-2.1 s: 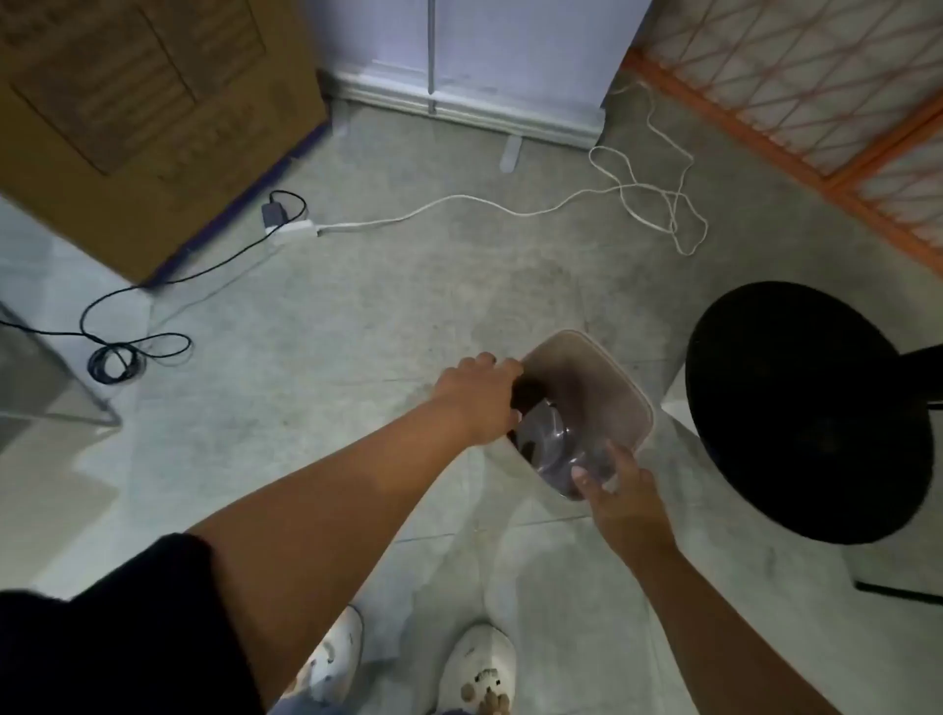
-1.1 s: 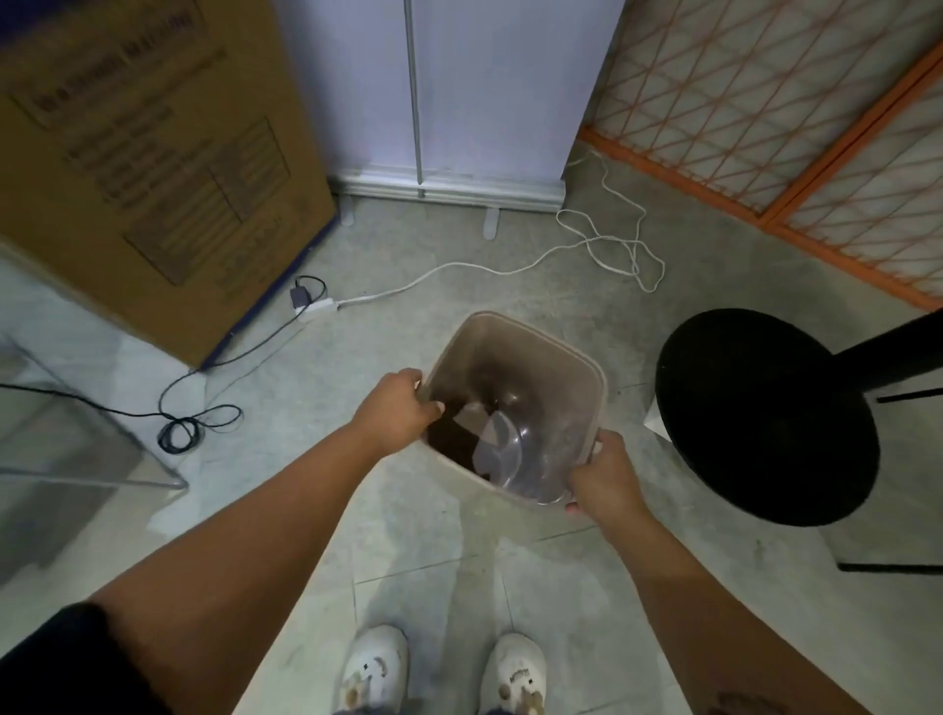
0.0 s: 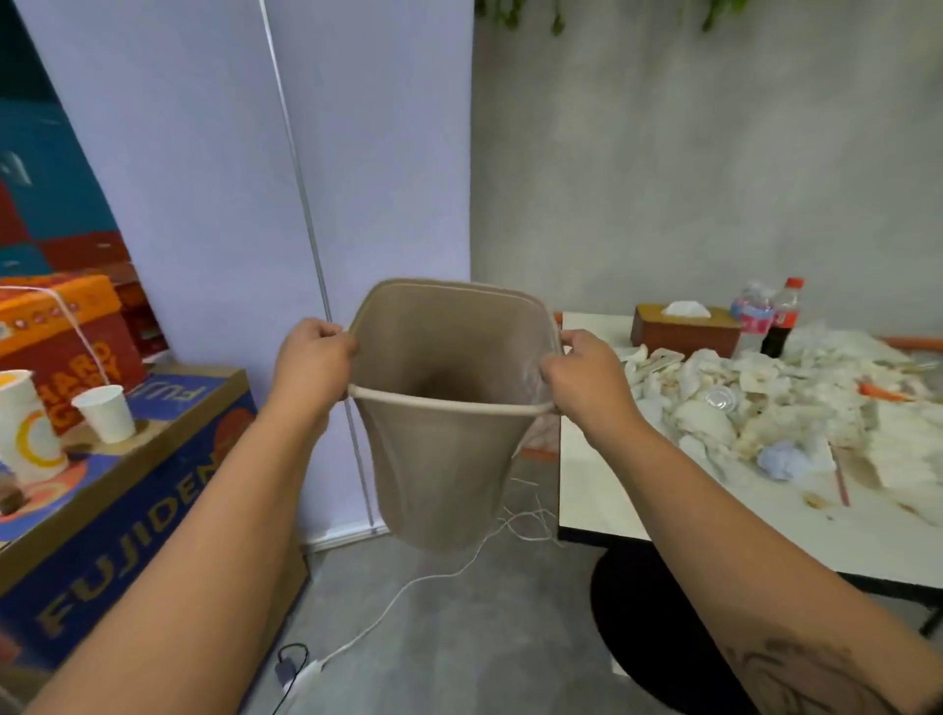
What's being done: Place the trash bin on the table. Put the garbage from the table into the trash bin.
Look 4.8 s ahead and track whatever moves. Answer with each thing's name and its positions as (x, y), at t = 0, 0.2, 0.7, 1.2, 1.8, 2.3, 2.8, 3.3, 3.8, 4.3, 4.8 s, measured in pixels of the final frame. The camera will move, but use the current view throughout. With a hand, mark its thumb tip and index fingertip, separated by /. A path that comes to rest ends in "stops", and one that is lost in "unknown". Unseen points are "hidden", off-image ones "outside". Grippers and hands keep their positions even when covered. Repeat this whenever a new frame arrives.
beige plastic trash bin: (449, 413) (525, 388) (647, 397) (669, 401) stops
crumpled bluish-white paper ball: (782, 461) (782, 461) (782, 461) (782, 461) (782, 461) (782, 461) (793, 457) (778, 463) (776, 454) (755, 425) (732, 437)
red drinking straw: (841, 484) (841, 484) (841, 484) (841, 484) (841, 484) (841, 484) (836, 488) (815, 504) (808, 493) (787, 473) (768, 455)
left hand: (349, 341)/(352, 341) (426, 319)/(424, 313) (567, 328)/(570, 315) (597, 335)/(606, 328) (768, 229)/(769, 205) (920, 383)/(916, 360) (812, 450)/(796, 430) (803, 460)/(783, 443) (806, 463)/(789, 440) (794, 435)/(761, 414) (769, 446)/(742, 430)
right hand: (548, 358)/(536, 343) (638, 322)/(621, 308) (756, 322)/(732, 322) (753, 325)/(745, 324) (848, 331)/(837, 350) (900, 411)/(893, 402) (868, 456)/(839, 457) (878, 504)/(873, 491) (838, 465)/(823, 473) (834, 391)/(820, 378) (816, 444)/(786, 439)

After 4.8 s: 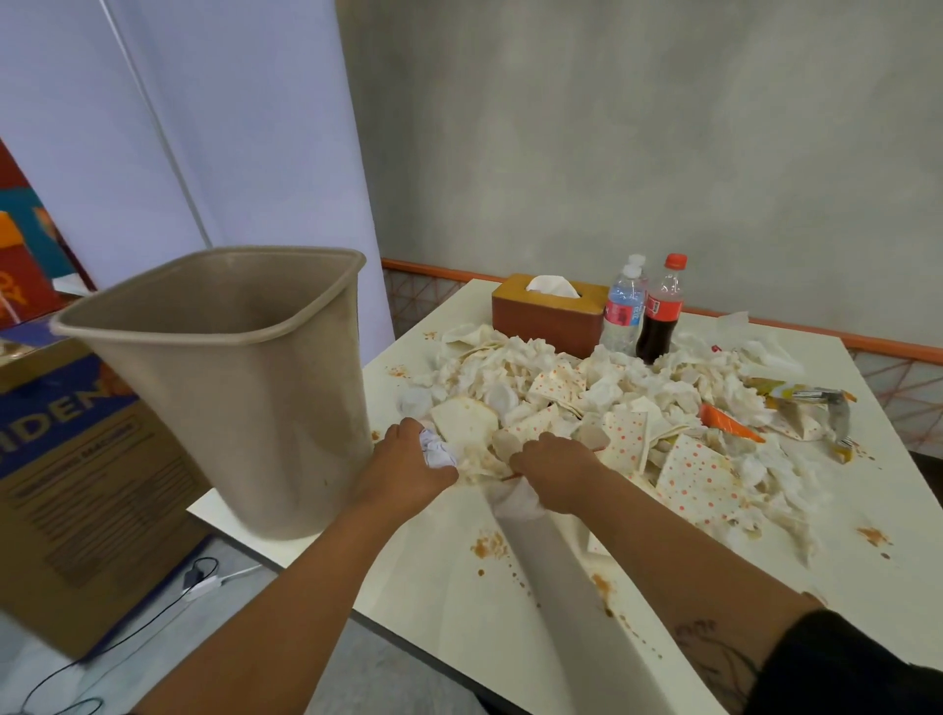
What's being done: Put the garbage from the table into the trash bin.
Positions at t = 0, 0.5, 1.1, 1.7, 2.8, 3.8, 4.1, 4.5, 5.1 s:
crumpled bluish-white paper ball: (435, 450) (428, 434) (439, 481) (447, 482) (464, 304) (197, 332) hidden hidden hidden
red drinking straw: (508, 478) (502, 412) hidden hidden hidden hidden hidden hidden hidden
small white tissue scrap: (516, 498) (504, 428) hidden hidden hidden (274, 321) hidden hidden hidden
left hand: (451, 468)/(425, 443) (443, 442)/(416, 417) (448, 502)/(443, 508) (448, 503)/(433, 501) (484, 286)/(479, 297) (218, 327)/(189, 313) (242, 302)/(239, 296) (299, 177)/(297, 178) (511, 321)/(515, 314)
right hand: (541, 475)/(521, 462) (514, 430)/(521, 433) (479, 469)/(467, 434) (484, 464)/(477, 449) (449, 331)/(446, 306) (253, 312)/(279, 318) (262, 277)/(277, 285) (325, 175)/(334, 183) (518, 347)/(519, 339)

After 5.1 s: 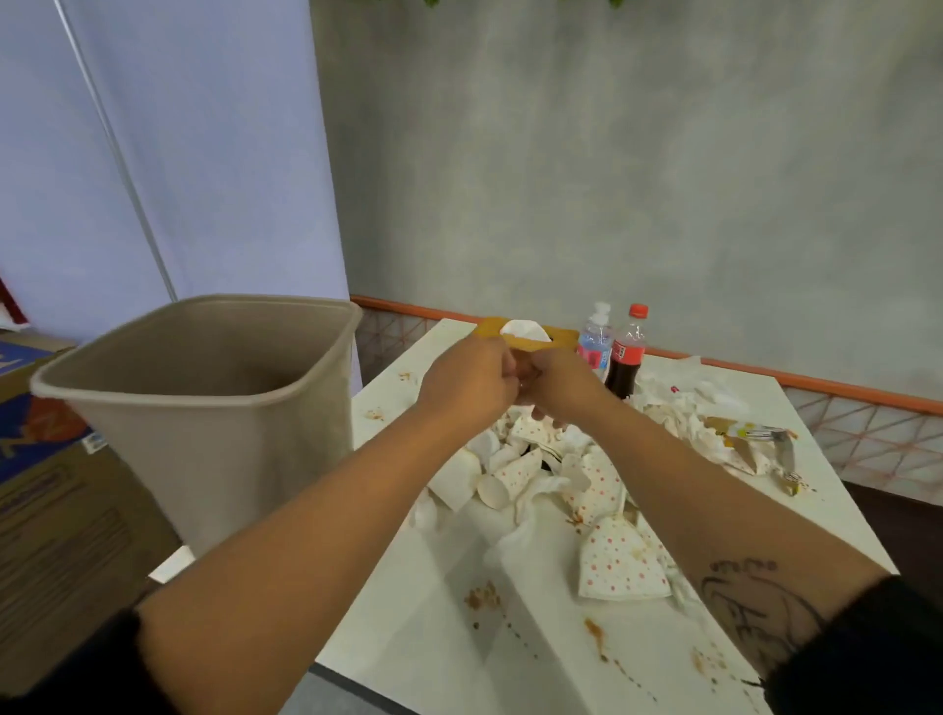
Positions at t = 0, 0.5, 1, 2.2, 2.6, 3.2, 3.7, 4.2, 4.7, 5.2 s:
polka-dot paper cup: (510, 479) (502, 486) (504, 470) (410, 457) (403, 457) (468, 436) (423, 409) (405, 438) (422, 421) (451, 263)
flattened cream paper cup: (455, 479) (464, 484) hidden hidden (448, 488) (499, 421) (459, 407) (441, 430) (458, 423) (492, 283)
left hand: (508, 375)/(510, 367) (470, 452)/(465, 438) (495, 442)/(473, 439) (445, 454)/(408, 438) (434, 452)/(416, 444) (503, 418)/(486, 402) (461, 391)/(421, 380) (449, 415)/(409, 406) (468, 396)/(425, 390) (506, 217)/(445, 250)
right hand: (512, 397)/(511, 389) (531, 468)/(500, 453) (521, 471)/(512, 459) (432, 477)/(456, 447) (453, 455)/(458, 448) (503, 391)/(496, 391) (455, 478)/(452, 460) (403, 510)/(394, 506) (468, 415)/(467, 437) (492, 217)/(463, 242)

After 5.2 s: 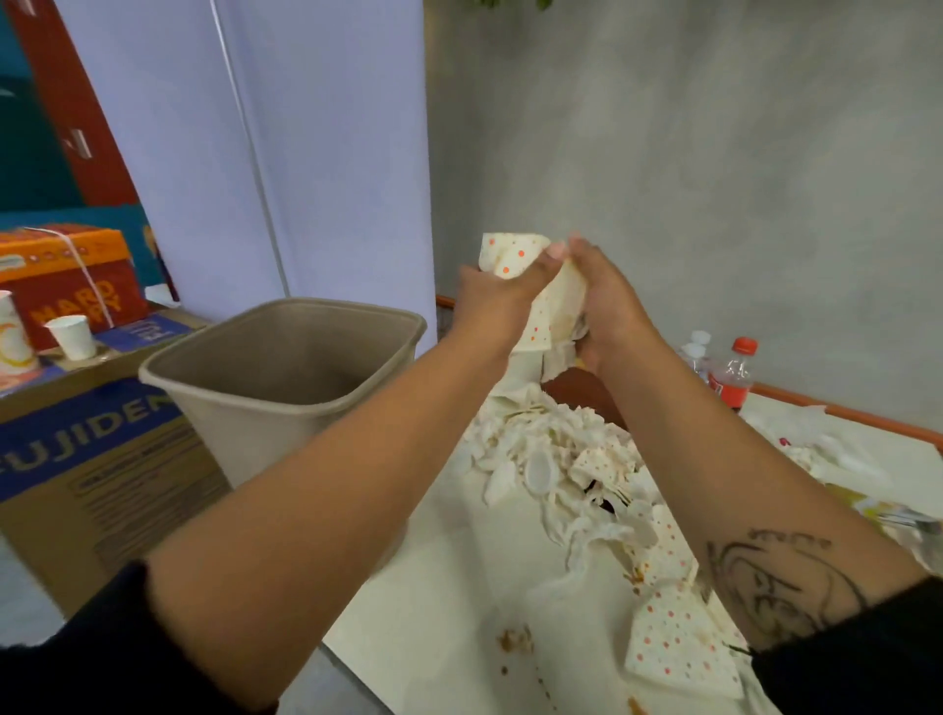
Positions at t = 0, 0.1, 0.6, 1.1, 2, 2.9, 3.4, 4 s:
polka-dot paper cup: (519, 280) (500, 238) (304, 268) hidden hidden hidden hidden hidden
flattened cream paper cup: (561, 304) (546, 262) (348, 282) hidden hidden hidden hidden hidden
polka-dot paper wrapper: (682, 643) (682, 643) (682, 643) (682, 643) (682, 643) (681, 642) (685, 577) (632, 540)
left hand: (574, 239)/(510, 268) (541, 190)/(488, 224) (325, 227)/(279, 226) (323, 327)/(309, 320) (645, 378)/(635, 375) (673, 628)/(658, 569) (698, 580)/(684, 544) (646, 532)/(619, 497)
right hand: (564, 235)/(532, 260) (546, 199)/(519, 221) (326, 217)/(331, 258) (329, 316)/(345, 327) (657, 371)/(660, 375) (681, 632)/(678, 579) (680, 542)/(688, 532) (753, 617)/(758, 544)

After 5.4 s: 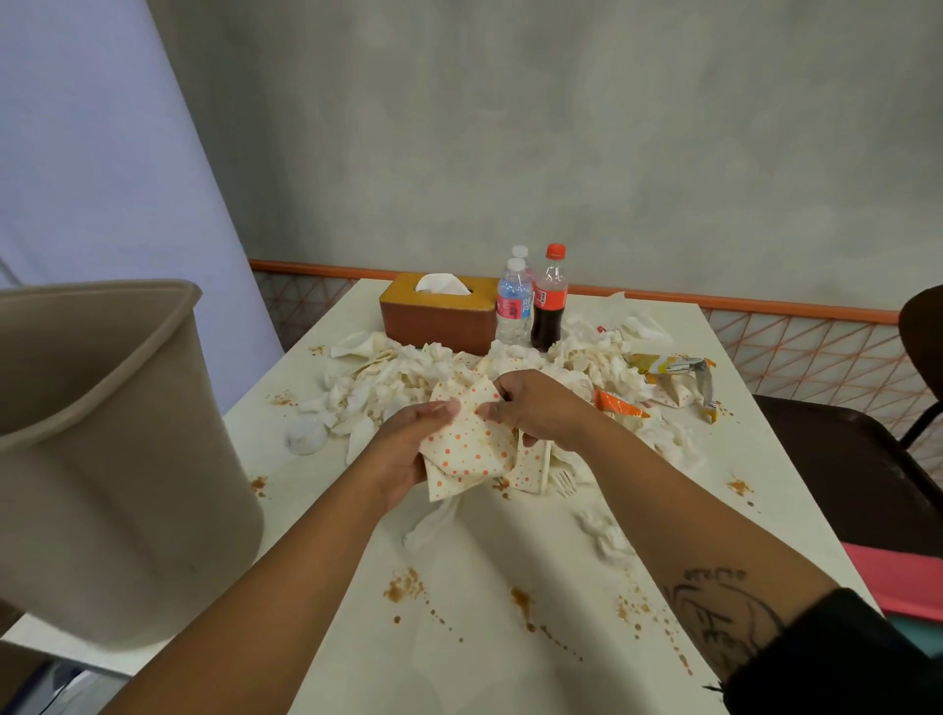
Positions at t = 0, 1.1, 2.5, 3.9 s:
polka-dot paper wrapper: (449, 464) (401, 479) outside hidden
polka-dot paper wrapper: (471, 435) (424, 443) outside hidden
polka-dot paper wrapper: (530, 464) (525, 439) (17, 339) hidden
left hand: (455, 400)/(461, 407) (422, 447)/(408, 426) outside (530, 402)/(537, 395)
right hand: (477, 406)/(493, 415) (542, 402)/(535, 399) (61, 264)/(62, 263) (590, 413)/(589, 409)

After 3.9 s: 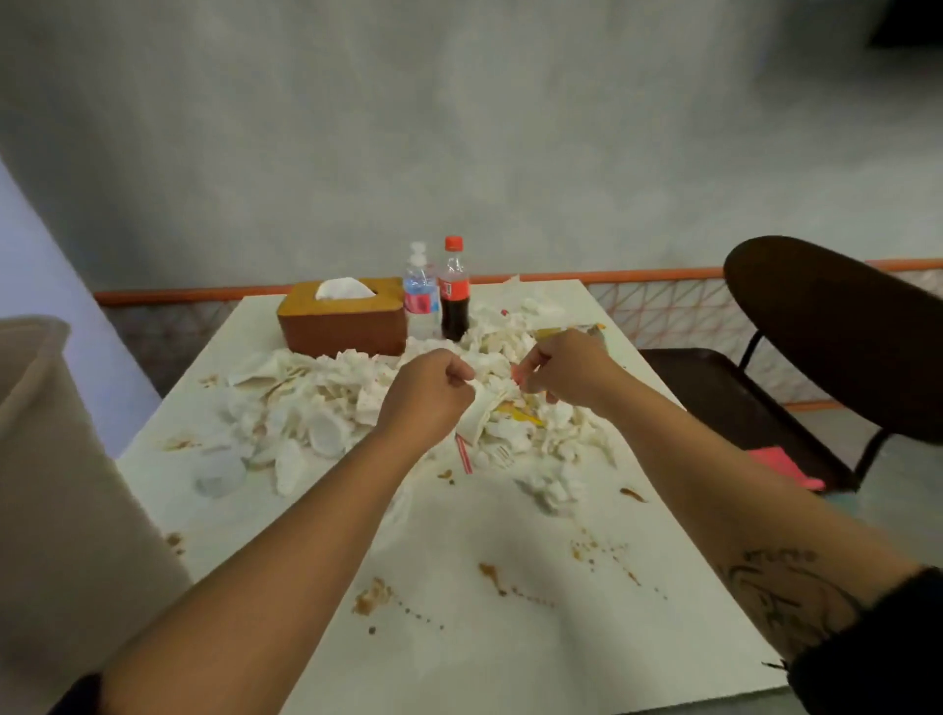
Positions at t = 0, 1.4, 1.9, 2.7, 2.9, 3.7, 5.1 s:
crumpled white tissue wad: (554, 488) (512, 438) (518, 440) (532, 407) (521, 423) (536, 424) (329, 466)
left hand: (467, 384)/(473, 377) (500, 416)/(509, 431) (501, 420)/(514, 432) (505, 380)/(512, 390) (496, 396)/(508, 412) (520, 400)/(516, 408) (335, 440)/(325, 443)
right hand: (523, 384)/(521, 380) (547, 414)/(537, 416) (574, 415)/(542, 404) (521, 421)/(514, 409) (542, 411)/(527, 392) (594, 374)/(580, 373) (428, 440)/(385, 430)

